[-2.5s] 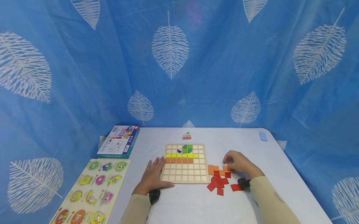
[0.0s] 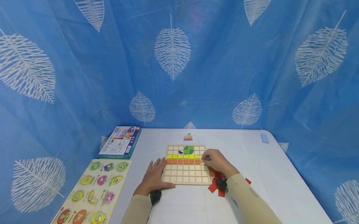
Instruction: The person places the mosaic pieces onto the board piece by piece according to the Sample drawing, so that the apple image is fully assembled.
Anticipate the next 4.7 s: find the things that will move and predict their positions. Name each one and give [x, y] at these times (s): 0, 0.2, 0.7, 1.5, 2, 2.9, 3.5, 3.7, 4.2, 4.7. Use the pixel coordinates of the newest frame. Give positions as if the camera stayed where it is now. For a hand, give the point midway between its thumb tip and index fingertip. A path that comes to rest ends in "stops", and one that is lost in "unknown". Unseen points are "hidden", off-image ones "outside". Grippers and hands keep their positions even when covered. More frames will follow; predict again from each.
orange square tile: [212, 169] [212, 169] [211, 168] [209, 165] [187, 166] [167, 167] stops
right hand: [204, 162] [211, 167] [212, 169] [208, 167] [187, 167] [169, 169] [194, 164] [209, 166] [219, 170] [215, 168]

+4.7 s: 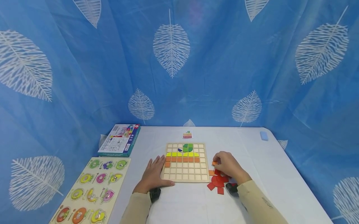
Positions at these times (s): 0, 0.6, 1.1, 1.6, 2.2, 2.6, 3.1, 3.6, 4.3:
orange square tile: [215, 164] [189, 162] [173, 164] stops
orange square tile: [224, 166] [224, 166] [224, 166] [224, 166] [224, 167] [225, 168] [223, 166] [204, 163] [180, 165]
right hand: [215, 165] [190, 164] [175, 166] [177, 166] [221, 167] [225, 170] [223, 168] [205, 165] [181, 167]

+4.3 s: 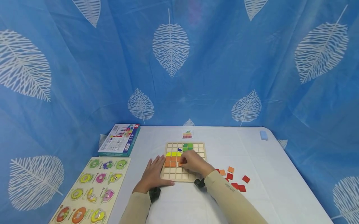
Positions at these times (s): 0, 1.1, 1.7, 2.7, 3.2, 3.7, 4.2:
orange square tile: [223, 172] hidden [223, 172] [221, 167] [208, 160] [190, 160] [185, 164]
right hand: [181, 166] [194, 160] [223, 173] [222, 169] [208, 161] [190, 162] [186, 165]

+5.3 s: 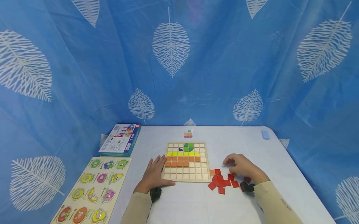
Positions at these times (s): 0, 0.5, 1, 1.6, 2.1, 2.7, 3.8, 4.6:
orange square tile: hidden [233, 173] [228, 169] [202, 164] [192, 164] stops
orange square tile: [212, 172] [212, 172] [212, 172] hidden hidden hidden [210, 167] [198, 164]
right hand: [228, 170] [235, 176] [229, 172] [203, 165] [194, 166] [203, 164] [210, 170] [199, 166]

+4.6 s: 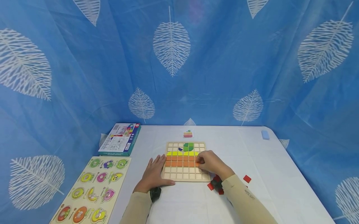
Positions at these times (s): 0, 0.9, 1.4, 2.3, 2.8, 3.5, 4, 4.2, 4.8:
red square tile: [218, 172] [218, 172] [216, 170] [192, 167] [173, 169] [167, 169] stops
right hand: [199, 166] [220, 172] [217, 172] [193, 169] [174, 171] [169, 171] [201, 164] [215, 170] [228, 178]

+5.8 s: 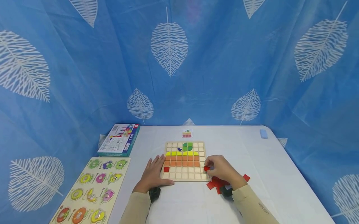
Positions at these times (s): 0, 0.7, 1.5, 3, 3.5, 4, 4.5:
red square tile: [206, 168] [173, 169] stops
red square tile: [226, 182] [226, 182] [226, 182] [226, 182] [223, 173] [200, 170] [180, 168]
right hand: [207, 171] [175, 172] [181, 166] [227, 184] [224, 176] [202, 172] [182, 171]

